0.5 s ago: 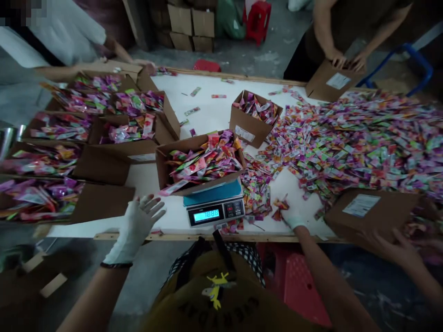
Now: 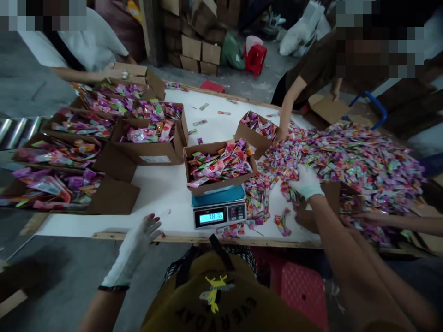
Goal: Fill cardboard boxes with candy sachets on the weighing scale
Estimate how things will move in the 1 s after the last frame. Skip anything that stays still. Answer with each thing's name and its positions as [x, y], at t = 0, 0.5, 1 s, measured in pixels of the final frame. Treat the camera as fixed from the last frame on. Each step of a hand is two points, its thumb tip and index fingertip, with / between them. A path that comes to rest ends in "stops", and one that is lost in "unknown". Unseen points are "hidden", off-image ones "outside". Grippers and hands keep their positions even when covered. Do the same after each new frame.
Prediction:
small bunch of pink and purple candy sachets: hidden [224, 159] [250, 132]
right hand: [288, 182]/[296, 168] [228, 165]/[224, 162] [257, 139]/[252, 138]

